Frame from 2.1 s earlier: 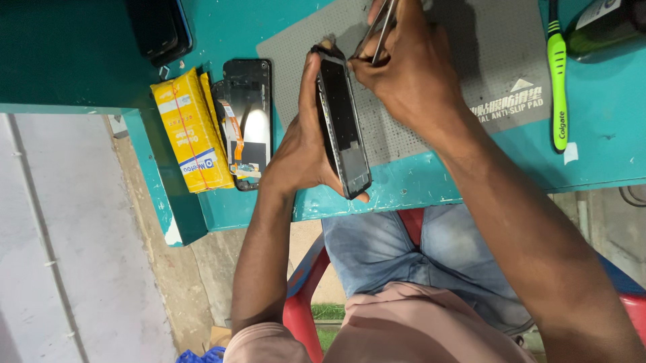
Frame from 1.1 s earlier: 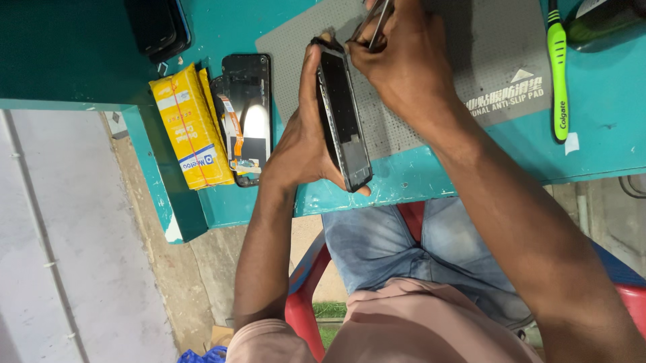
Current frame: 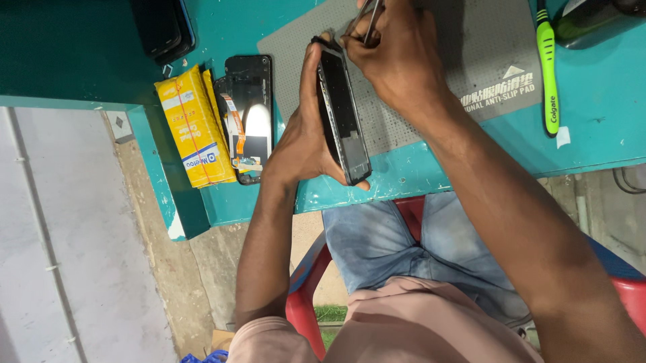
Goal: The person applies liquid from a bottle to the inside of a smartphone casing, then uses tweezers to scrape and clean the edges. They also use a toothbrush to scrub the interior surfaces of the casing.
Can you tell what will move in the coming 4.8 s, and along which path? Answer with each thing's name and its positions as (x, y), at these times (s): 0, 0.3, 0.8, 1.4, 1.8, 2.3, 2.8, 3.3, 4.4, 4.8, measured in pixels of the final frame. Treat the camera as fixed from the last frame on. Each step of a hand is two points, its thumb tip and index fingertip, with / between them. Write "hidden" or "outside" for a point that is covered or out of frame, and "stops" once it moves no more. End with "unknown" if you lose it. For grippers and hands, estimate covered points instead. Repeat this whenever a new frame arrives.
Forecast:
black smartphone casing: (342, 112) (344, 111) (342, 107) (300, 136) (316, 239) (312, 268) (327, 269) (323, 260) (313, 263) (323, 248)
metal tweezers: (368, 16) (371, 17) (385, 9) (381, 60) stops
green and black toothbrush: (547, 56) (547, 56) (547, 56) (547, 56) (562, 107) (443, 227) (493, 236) (511, 243) (449, 269) (491, 186)
left hand: (362, 195)/(310, 51) (364, 192)/(310, 49) (361, 191)/(304, 45) (324, 227)/(253, 58) (318, 321)/(273, 157) (320, 332)/(285, 184) (308, 347)/(318, 171) (293, 362)/(334, 139) (300, 339)/(293, 175) (312, 328)/(302, 173)
right hand: (352, 39)/(367, 9) (355, 45)/(370, 15) (359, 34)/outside (511, 69)/(549, 54) (592, 131)/(601, 112) (487, 204)/(474, 180) (459, 204)/(432, 209) (429, 258)/(408, 242) (412, 273)/(393, 283) (440, 183)/(436, 193)

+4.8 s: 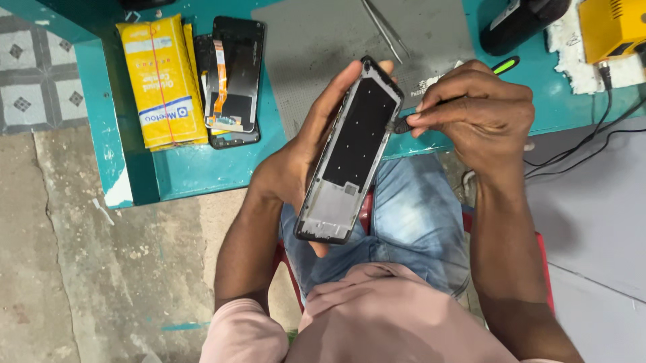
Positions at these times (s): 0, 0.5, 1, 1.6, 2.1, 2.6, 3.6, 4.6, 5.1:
black smartphone casing: (349, 152) (354, 161) (354, 151) (361, 159) (356, 163) (370, 179) (359, 189) (376, 199) (379, 197)
green and black toothbrush: (464, 91) (449, 121) (435, 137) (403, 145) (402, 199) (491, 40) (461, 43) stops
dark bottle with yellow and white label: (522, 22) (522, 22) (522, 22) (522, 22) (522, 22) (522, 22) (522, 88) (551, 98) (541, 98)
left hand: (319, 259)/(348, 77) (323, 259)/(353, 75) (332, 260)/(345, 77) (336, 271)/(343, 85) (338, 275)/(330, 83) (385, 278)/(331, 117) (378, 303)/(299, 100) (400, 307)/(318, 131) (406, 307)/(332, 147)
right hand: (419, 118)/(423, 115) (401, 161)/(391, 159) (444, 135)/(441, 130) (407, 152)/(416, 133) (415, 188)/(419, 180) (477, 27)/(492, 4) (479, 111)/(533, 88) (505, 125)/(521, 115) (504, 125)/(503, 120)

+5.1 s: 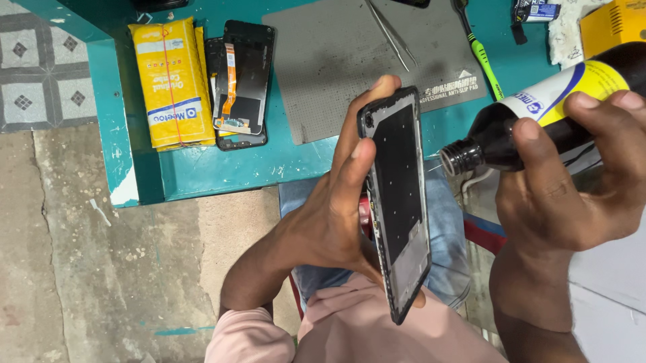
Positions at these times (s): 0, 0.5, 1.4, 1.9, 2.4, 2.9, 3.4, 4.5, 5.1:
black smartphone casing: (396, 200) (397, 200) (396, 199) (396, 200) (398, 199) (400, 199) (382, 189) (380, 179) (338, 118)
dark bottle with yellow and white label: (555, 108) (555, 110) (550, 111) (548, 107) (547, 104) (550, 103) (541, 136) (521, 152) (566, 42)
left hand: (414, 311)/(359, 146) (416, 308)/(361, 149) (412, 309)/(363, 146) (411, 313)/(366, 150) (408, 313)/(373, 153) (405, 310)/(376, 155) (411, 284)/(347, 136) (413, 273)/(345, 121) (380, 211)/(286, 51)
right hand: (515, 133)/(518, 128) (532, 137)/(515, 132) (526, 140)/(511, 137) (513, 136)/(512, 129) (514, 133)/(510, 123) (514, 130)/(521, 124) (520, 169)/(503, 159) (503, 189)/(477, 183) (504, 65)/(579, 28)

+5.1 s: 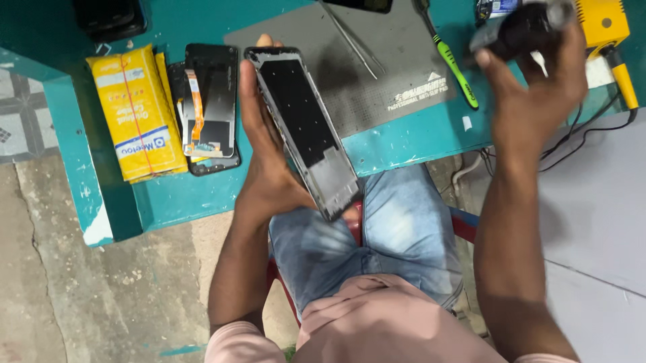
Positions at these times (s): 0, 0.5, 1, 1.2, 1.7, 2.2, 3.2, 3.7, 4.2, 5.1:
black smartphone casing: (303, 131) (320, 111) (313, 108) (313, 108) (310, 109) (306, 112) stops
metal tweezers: (352, 41) (352, 41) (373, 29) (357, 43) (341, 48) (339, 55) (338, 64) (340, 67) (341, 69) (350, 73)
dark bottle with yellow and white label: (523, 32) outside outside outside hidden hidden hidden hidden hidden hidden
left hand: (359, 216)/(240, 73) (355, 184)/(276, 53) (345, 179)/(277, 55) (344, 181)/(276, 55) (342, 184)/(278, 55) (336, 187)/(271, 61) (336, 182)/(273, 57) (340, 178)/(272, 57) (335, 182)/(278, 56) (331, 181)/(277, 54)
right hand: (475, 56)/(544, 13) (409, 41)/(439, 1) (363, 48)/(364, 43) (345, 64)/(350, 47) (321, 78)/(324, 57) (316, 74)/(328, 57) (317, 82)/(330, 66) (318, 84)/(331, 72) (320, 83)/(333, 68) (326, 85)/(340, 74)

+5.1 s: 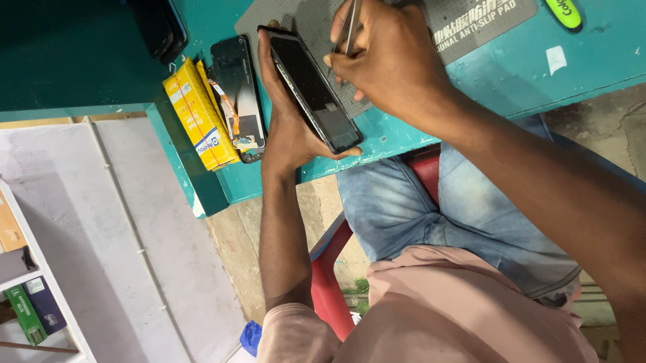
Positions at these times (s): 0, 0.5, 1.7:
metal tweezers: (347, 28) (342, 29) (359, 47)
right hand: (326, 53)/(340, 30) (325, 55)/(338, 34) (343, 88)/(348, 64)

